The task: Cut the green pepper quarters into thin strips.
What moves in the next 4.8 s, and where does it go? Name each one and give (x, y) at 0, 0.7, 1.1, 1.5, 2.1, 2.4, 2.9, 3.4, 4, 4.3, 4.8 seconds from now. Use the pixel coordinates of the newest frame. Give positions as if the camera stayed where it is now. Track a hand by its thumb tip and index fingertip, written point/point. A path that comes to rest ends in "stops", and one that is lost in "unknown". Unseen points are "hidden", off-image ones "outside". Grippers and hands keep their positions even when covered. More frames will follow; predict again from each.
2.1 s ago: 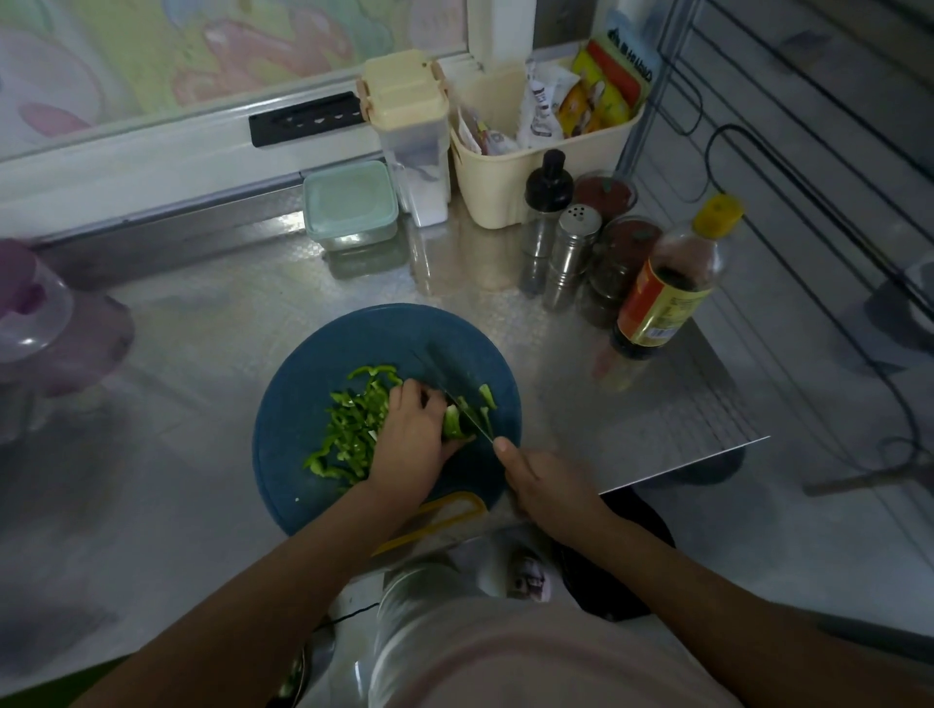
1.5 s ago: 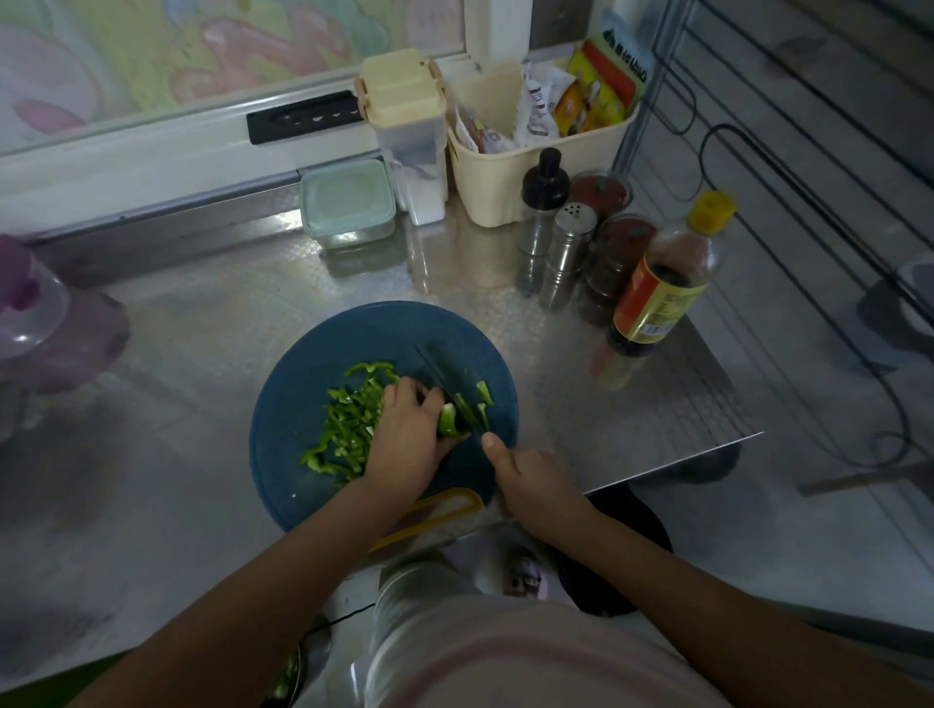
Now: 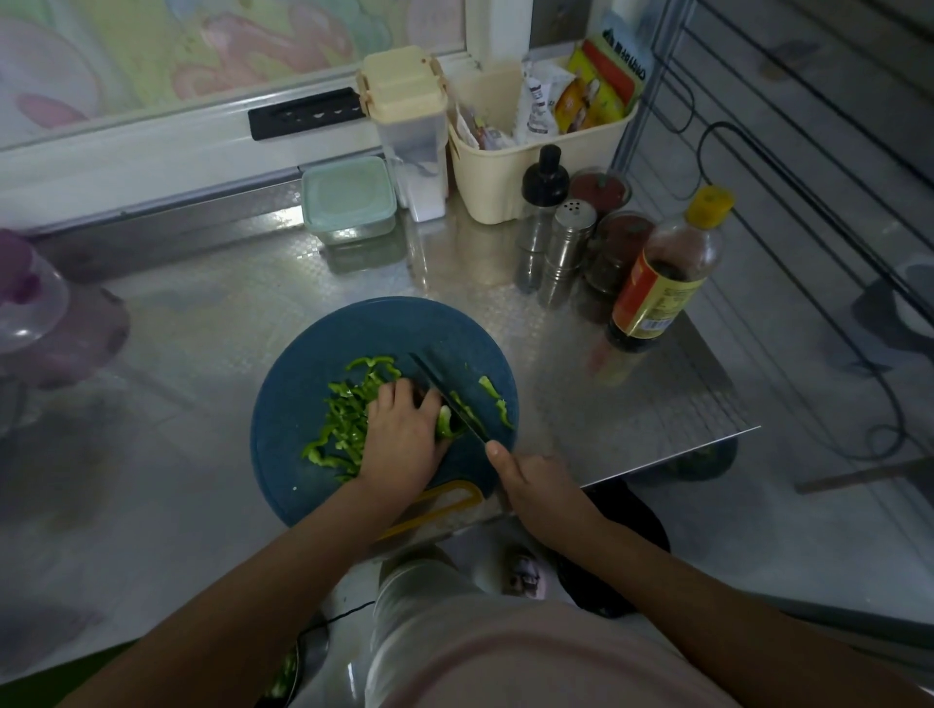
black kitchen knife: (474, 426) (492, 418) (470, 425) (471, 428) (455, 415) (493, 429) (474, 437) (473, 435) (492, 430) (482, 435) (469, 439)
left hand: (441, 450)/(426, 402) (468, 435)/(425, 412) (462, 431)/(419, 407) (460, 442)/(420, 417) (455, 448)/(418, 425) (462, 457)/(428, 410) (465, 445)/(425, 392) (463, 444)/(427, 391) (469, 448)/(431, 392) (469, 447)/(422, 390) (467, 439)/(420, 391)
right hand: (489, 442)/(512, 496) (496, 408)/(509, 460) (487, 440)/(515, 495) (487, 447)/(512, 501) (467, 428)/(484, 482) (498, 424)/(512, 480) (493, 440)/(501, 500) (487, 447)/(508, 497) (501, 431)/(520, 490) (492, 447)/(518, 506) (479, 455)/(501, 495)

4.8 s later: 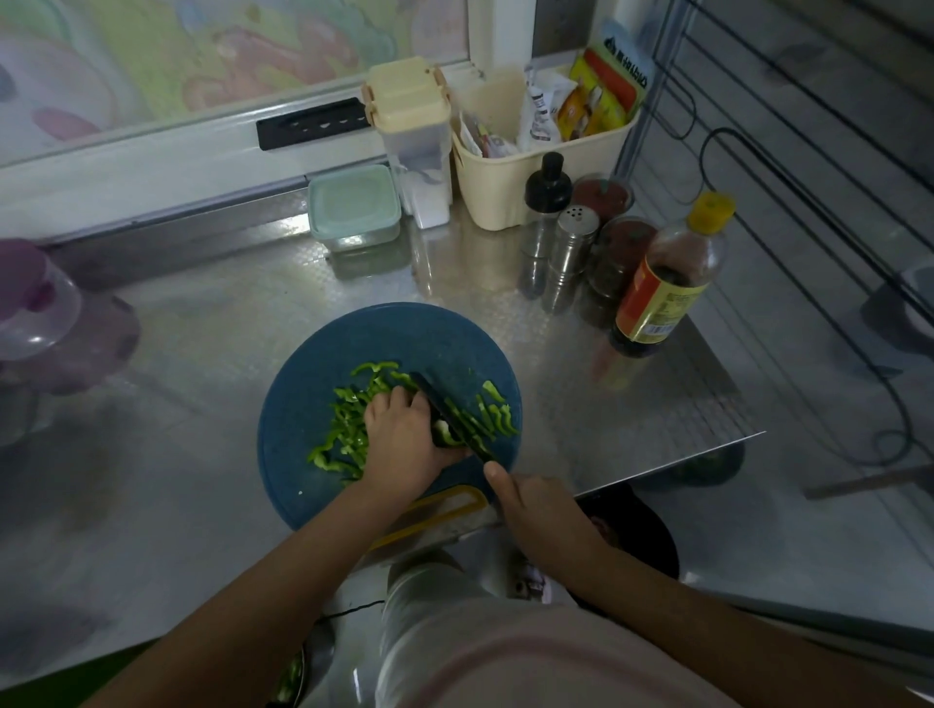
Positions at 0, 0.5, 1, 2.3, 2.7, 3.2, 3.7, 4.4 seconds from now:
black kitchen knife: (473, 444) (460, 426) (485, 431) (468, 426) (480, 415) (482, 430) (474, 431) (482, 427)
left hand: (471, 444)/(424, 396) (466, 447)/(428, 403) (481, 445)/(444, 395) (469, 430)/(440, 398) (479, 440)/(442, 402) (482, 435)/(439, 403) (469, 433)/(438, 395) (474, 436)/(445, 402)
right hand: (483, 460)/(506, 500) (468, 430)/(477, 489) (493, 442)/(525, 500) (475, 441)/(488, 490) (479, 397)/(494, 450) (486, 425)/(515, 478) (480, 448)/(500, 507) (490, 417)/(504, 470)

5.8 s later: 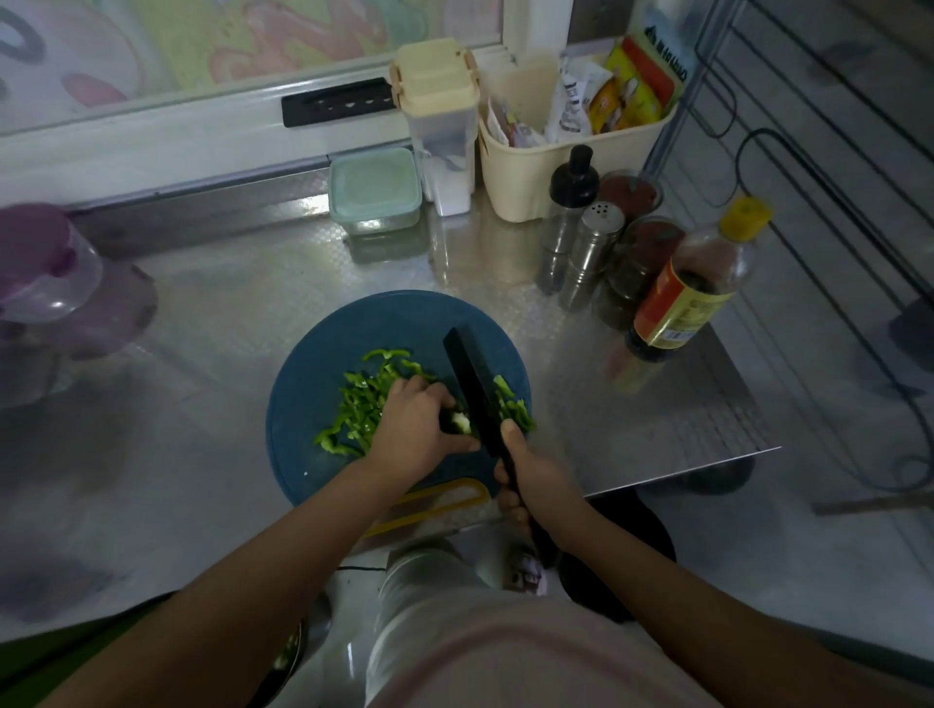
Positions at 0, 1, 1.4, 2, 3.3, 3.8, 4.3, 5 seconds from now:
black kitchen knife: (492, 434) (493, 449) (483, 432) (501, 448) (498, 457) (477, 427) (504, 451) (494, 453)
right hand: (502, 419)/(510, 475) (501, 440)/(513, 500) (488, 424)/(505, 485) (508, 442)/(524, 504) (504, 442)/(517, 504) (481, 433)/(489, 495) (512, 440)/(523, 502) (499, 443)/(517, 508)

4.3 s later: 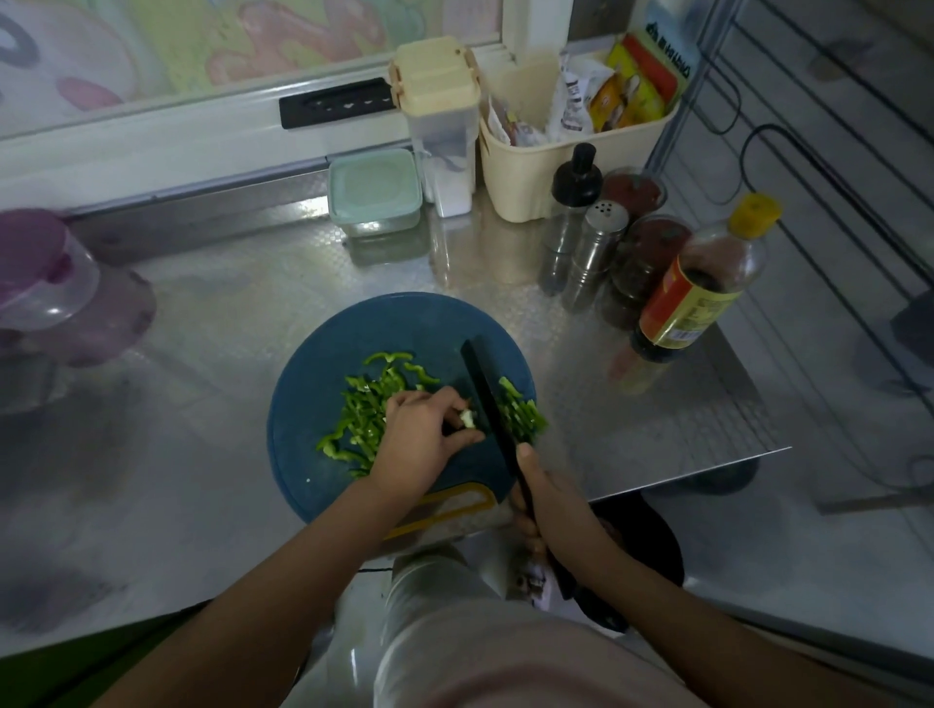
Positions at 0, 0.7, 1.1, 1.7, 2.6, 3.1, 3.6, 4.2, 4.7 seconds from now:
black kitchen knife: (511, 455) (500, 458) (501, 463) (490, 453) (496, 459) (499, 460) (492, 461) (484, 441) (493, 458)
left hand: (484, 436)/(461, 410) (485, 432)/(459, 408) (482, 436)/(459, 412) (479, 437)/(454, 418) (474, 433)/(454, 411) (475, 430)/(459, 406) (474, 429)/(457, 410) (472, 425)/(462, 402) (465, 434)/(450, 427)
right hand: (518, 444)/(531, 507) (506, 448)/(525, 514) (508, 443)/(512, 509) (491, 439)/(484, 507) (497, 456)/(506, 530) (505, 457)/(517, 532) (495, 461)/(511, 526) (486, 418)/(493, 489) (497, 439)/(508, 510)

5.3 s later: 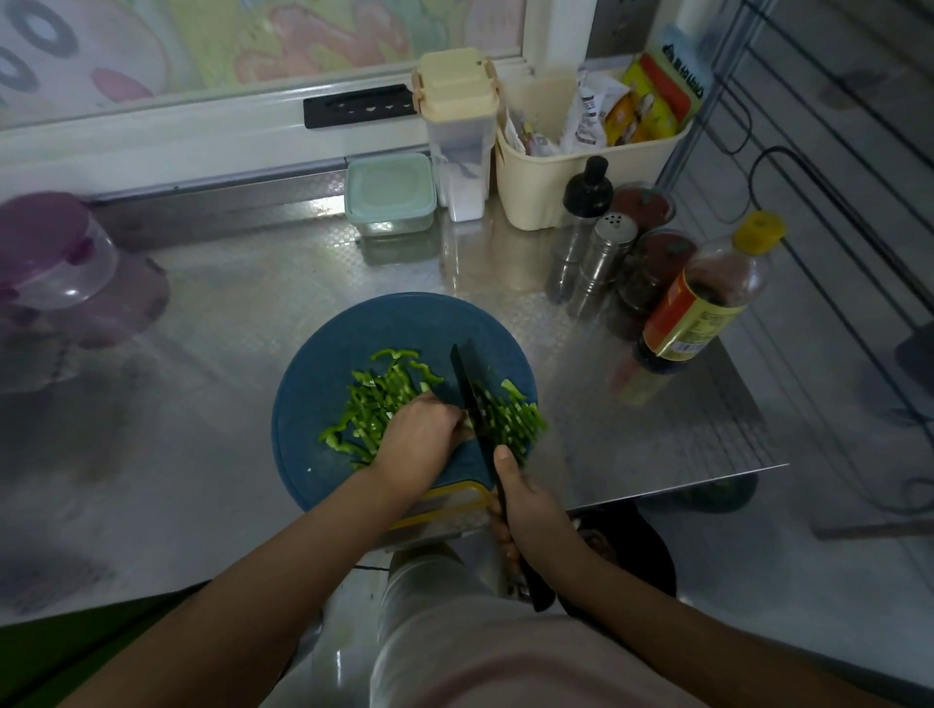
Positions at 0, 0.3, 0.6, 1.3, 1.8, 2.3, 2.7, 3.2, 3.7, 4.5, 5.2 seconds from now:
black kitchen knife: (490, 460) (483, 449) (492, 454) (488, 453) (484, 456) (483, 446) (502, 415) (528, 391) (537, 385) (558, 440) (496, 439)
green pepper pieces: (470, 420) (460, 418) (463, 422) (471, 428) (465, 421) (467, 426) (503, 440) (503, 440) (503, 440) (491, 425) (416, 426)
left hand: (473, 421)/(455, 420) (464, 417)/(448, 426) (457, 424)/(451, 429) (455, 425)/(455, 432) (454, 425)/(452, 432) (450, 416)/(453, 431) (413, 384)/(420, 399) (460, 398)/(506, 349) (448, 402)/(447, 341) (364, 391)/(323, 346) (346, 363)/(322, 329)
right hand: (497, 446)/(505, 511) (472, 434)/(485, 500) (492, 439)/(501, 501) (493, 449)/(506, 512) (483, 436)/(492, 497) (488, 430)/(499, 492) (512, 407)/(519, 467) (525, 416)/(539, 402) (537, 414)/(549, 404) (526, 455)/(536, 517) (422, 442)/(422, 493)

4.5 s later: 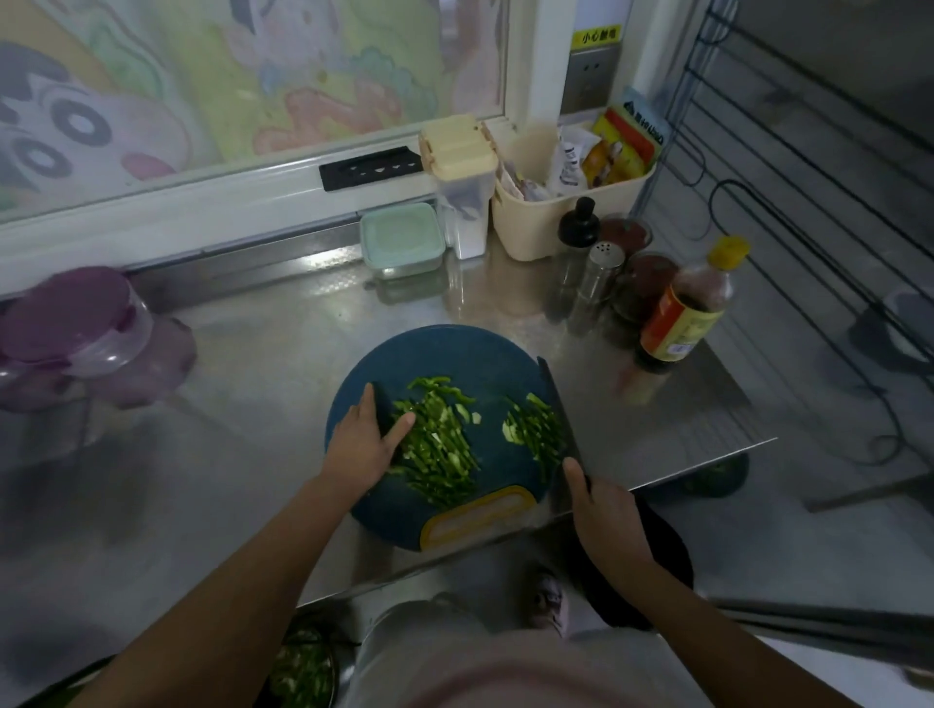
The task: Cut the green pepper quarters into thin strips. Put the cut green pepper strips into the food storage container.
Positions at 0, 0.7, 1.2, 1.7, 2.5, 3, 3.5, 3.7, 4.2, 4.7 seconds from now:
black kitchen knife: (571, 445) (486, 448) (582, 382) (609, 382) (594, 368) stops
green pepper pieces: (534, 431) (462, 442) (480, 438) stops
clear plastic food container: (404, 250) (404, 250) (404, 250) (404, 250) (404, 246) (403, 253) (436, 270) (449, 259) (494, 253) (492, 285)
mint green container lid: (401, 235) (401, 235) (401, 235) (401, 235) (402, 232) (400, 239) (409, 258) (426, 256) (470, 247) (462, 275)
left hand: (411, 416)/(366, 381) (391, 393)/(363, 367) (494, 402)/(511, 366) (540, 407)/(528, 405) (406, 284)/(400, 256) (386, 266)/(390, 259) (406, 270)/(397, 262) (431, 282)/(424, 271) (477, 298)/(470, 272) (472, 300)/(480, 279)
right hand: (567, 453)/(580, 506) (472, 454)/(479, 498) (568, 406)/(591, 420) (604, 402)/(624, 396) (508, 323)/(510, 334) (499, 315)/(518, 297) (440, 257)/(451, 249) (435, 246)/(446, 222) (480, 218)/(468, 240) (480, 246)/(459, 276)

